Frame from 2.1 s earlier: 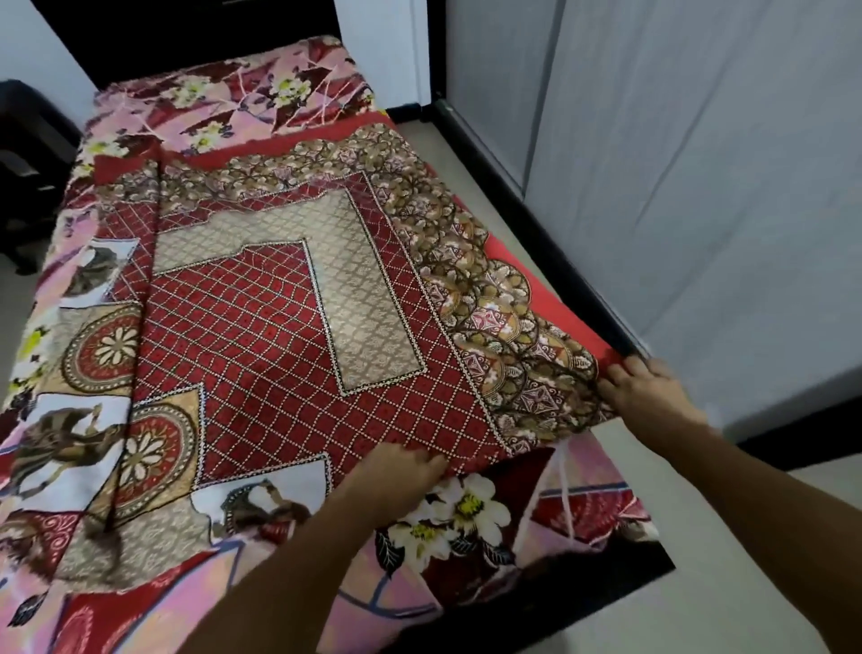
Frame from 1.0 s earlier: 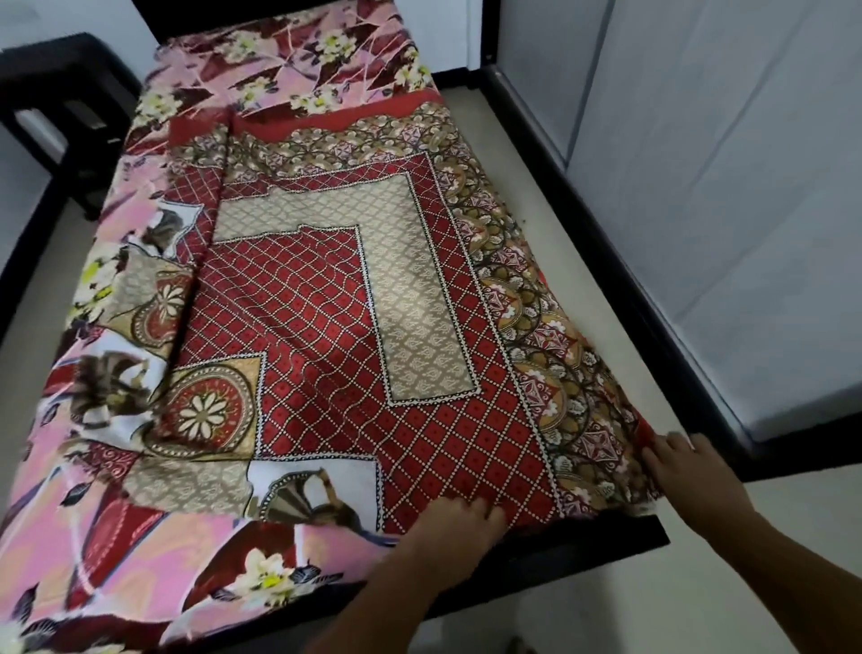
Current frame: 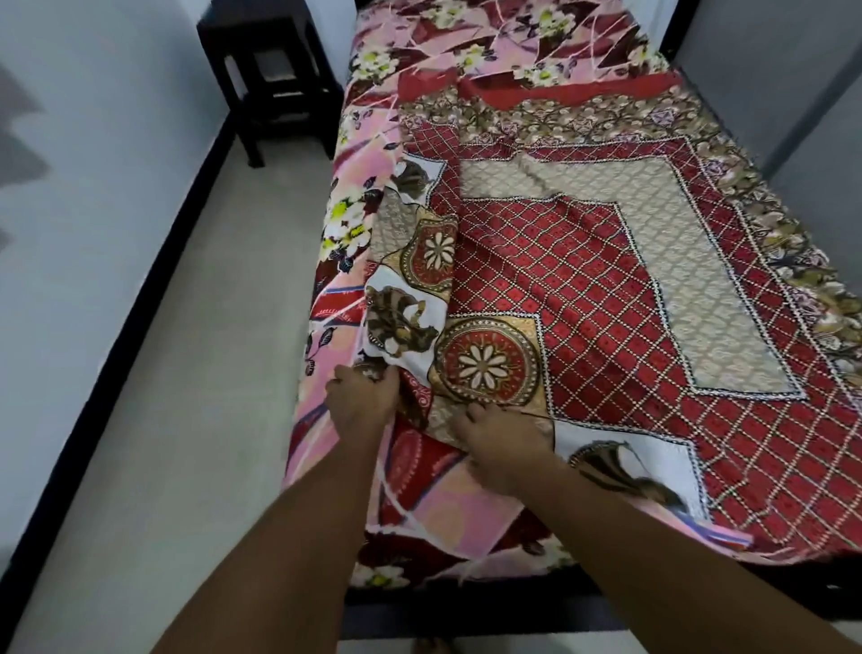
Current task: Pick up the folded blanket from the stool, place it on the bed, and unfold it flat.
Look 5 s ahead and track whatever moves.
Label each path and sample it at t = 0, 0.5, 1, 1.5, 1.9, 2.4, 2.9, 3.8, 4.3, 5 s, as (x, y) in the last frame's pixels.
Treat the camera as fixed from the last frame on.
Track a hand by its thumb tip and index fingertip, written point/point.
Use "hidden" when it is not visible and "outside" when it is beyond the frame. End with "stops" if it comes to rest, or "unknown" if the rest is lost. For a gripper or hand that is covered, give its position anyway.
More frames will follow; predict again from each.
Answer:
red patterned blanket: (566, 276) (557, 274) (515, 276) (483, 274) (460, 290) (471, 301) (448, 323) (448, 306) (390, 263) (380, 195)
left hand: (392, 368)/(346, 377) (384, 347)/(402, 356) (297, 435)/(284, 455) (291, 382)/(301, 395) (203, 472)/(212, 494) (197, 492)/(193, 520) (172, 493)/(171, 516) (242, 409)/(230, 402) (238, 246)/(248, 243) (276, 130)/(288, 132)
right hand: (473, 452)/(460, 416) (461, 520)/(448, 508) (395, 476)/(378, 409) (361, 479)/(346, 455) (347, 574)/(328, 541) (485, 584)/(456, 528) (458, 580)/(447, 543) (360, 455)/(365, 439) (247, 264)/(261, 257) (280, 148)/(293, 156)

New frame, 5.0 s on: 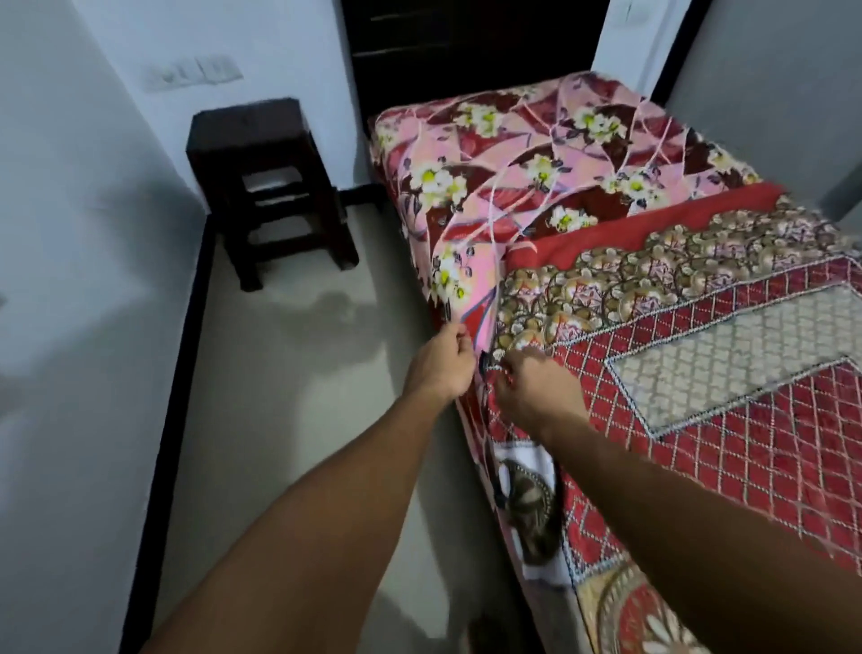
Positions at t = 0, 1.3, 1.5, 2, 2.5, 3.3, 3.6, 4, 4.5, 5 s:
red patterned blanket: (754, 458) (722, 483) (751, 491) (806, 526) (809, 566) (726, 524) stops
left hand: (468, 336)/(466, 328) (458, 267)/(450, 269) (450, 259)/(446, 266) (437, 268)/(417, 256) (559, 317)/(558, 298) outside unknown
right hand: (496, 368)/(504, 370) (428, 297)/(430, 297) (457, 281)/(459, 280) (487, 294)/(499, 279) (559, 361)/(591, 334) outside unknown

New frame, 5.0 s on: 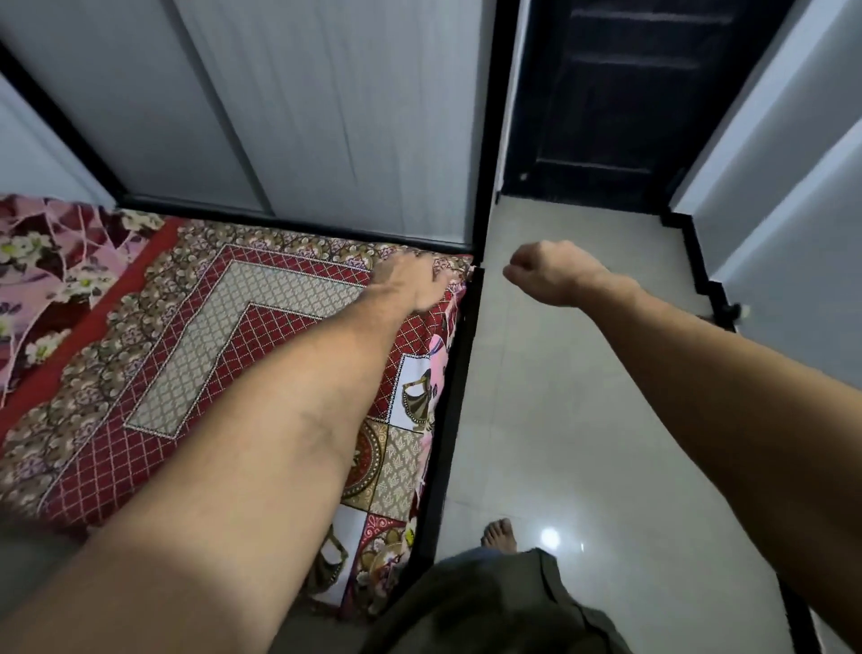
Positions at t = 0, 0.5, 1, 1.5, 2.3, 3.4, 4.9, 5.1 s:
red patterned blanket: (236, 371) (236, 371) (288, 365) (286, 386) (284, 385) (281, 380) (260, 390) (260, 390)
left hand: (449, 274)/(421, 268) (435, 270)/(409, 269) (425, 280)/(399, 289) (442, 347)/(418, 340) (452, 343)/(442, 347) (427, 247)/(403, 245) (286, 211)/(264, 224) (275, 222)/(254, 235)
right hand: (506, 269)/(515, 276) (487, 209)/(493, 216) (449, 255)/(450, 256) (463, 297)/(436, 291) (464, 296)/(450, 300) (445, 259)/(449, 267) (279, 185)/(262, 189) (284, 195)/(268, 213)

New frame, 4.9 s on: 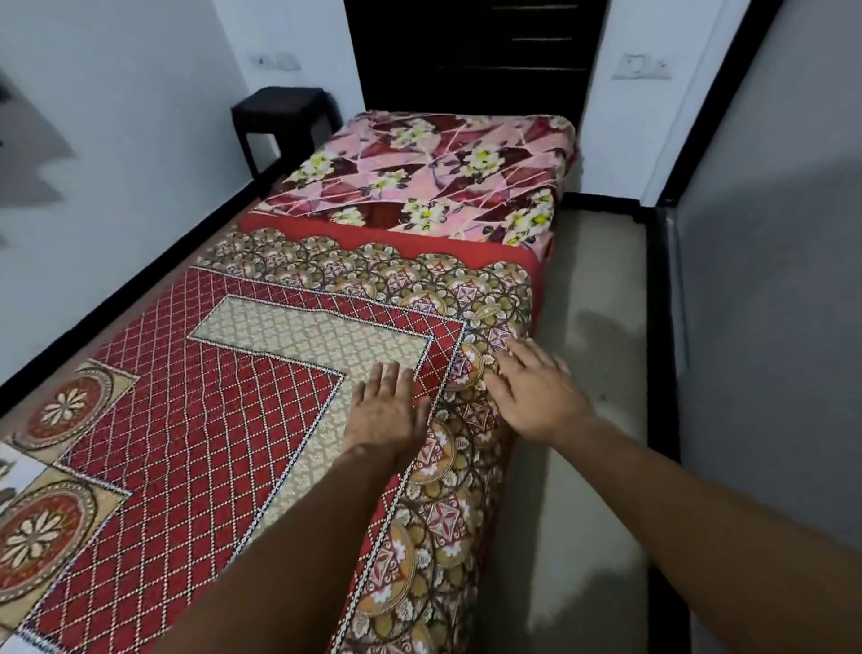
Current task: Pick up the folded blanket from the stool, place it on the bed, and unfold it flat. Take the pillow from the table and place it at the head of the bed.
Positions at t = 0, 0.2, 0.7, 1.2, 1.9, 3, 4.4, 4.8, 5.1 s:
left hand: (429, 396)/(407, 363) (420, 380)/(400, 354) (392, 308)/(372, 293) (386, 275)/(361, 270) (352, 275)/(320, 277) outside unknown
right hand: (487, 371)/(495, 342) (457, 386)/(460, 365) (430, 308)/(429, 289) (386, 291)/(367, 279) (346, 267)/(334, 255) outside unknown

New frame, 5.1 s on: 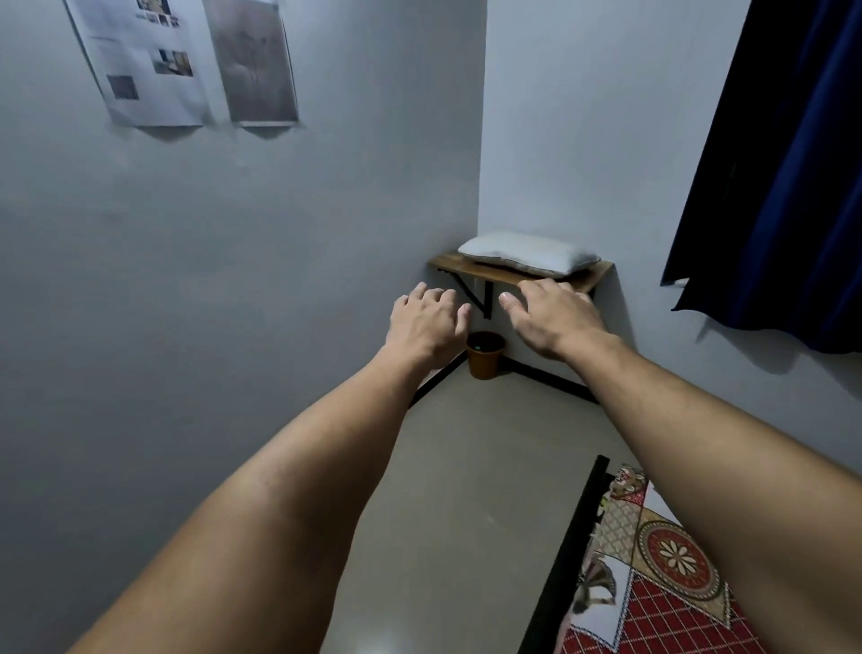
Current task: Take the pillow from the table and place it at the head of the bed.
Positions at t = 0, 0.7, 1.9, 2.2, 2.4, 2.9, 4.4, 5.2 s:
white pillow: (528, 252) (528, 252) (528, 252) (528, 252) (528, 252) (528, 252) (535, 256) (531, 230)
left hand: (465, 304)/(449, 300) (450, 265)/(441, 272) (506, 185)/(498, 193) (520, 191)/(513, 198) (524, 194)/(517, 202) (516, 203)/(508, 211) (505, 241)/(489, 246) (494, 209)/(481, 218)
right hand: (506, 293)/(522, 294) (479, 257)/(496, 266) (536, 182)/(545, 187) (547, 187)/(556, 193) (553, 186)/(559, 190) (546, 198)/(549, 202) (531, 238)/(534, 241) (521, 201)/(512, 207)

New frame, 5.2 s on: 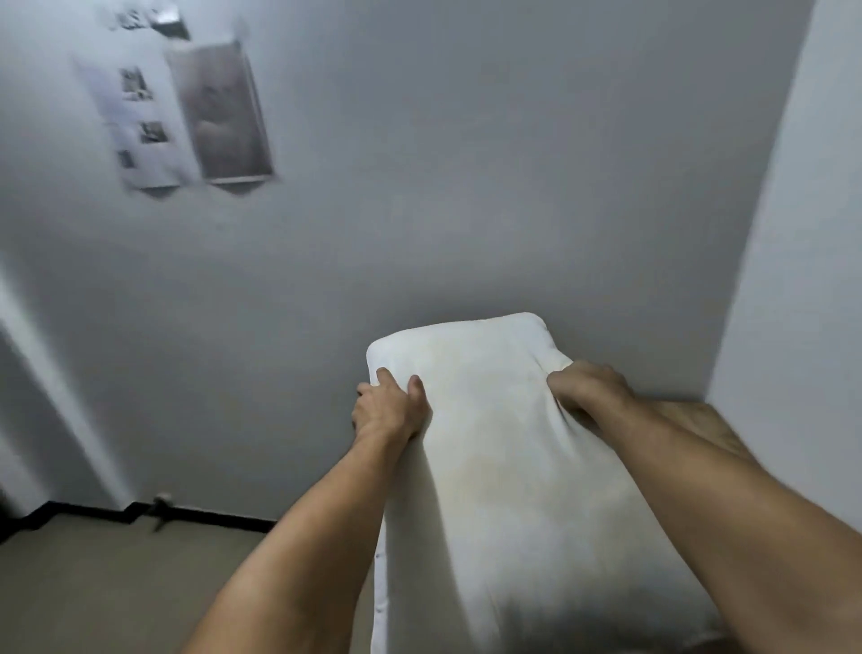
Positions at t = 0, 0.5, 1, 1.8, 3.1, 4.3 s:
white pillow: (505, 479) outside hidden hidden hidden hidden
left hand: (411, 375)/(381, 378) outside unknown
right hand: (563, 386)/(568, 387) (176, 461)/(211, 440) unknown

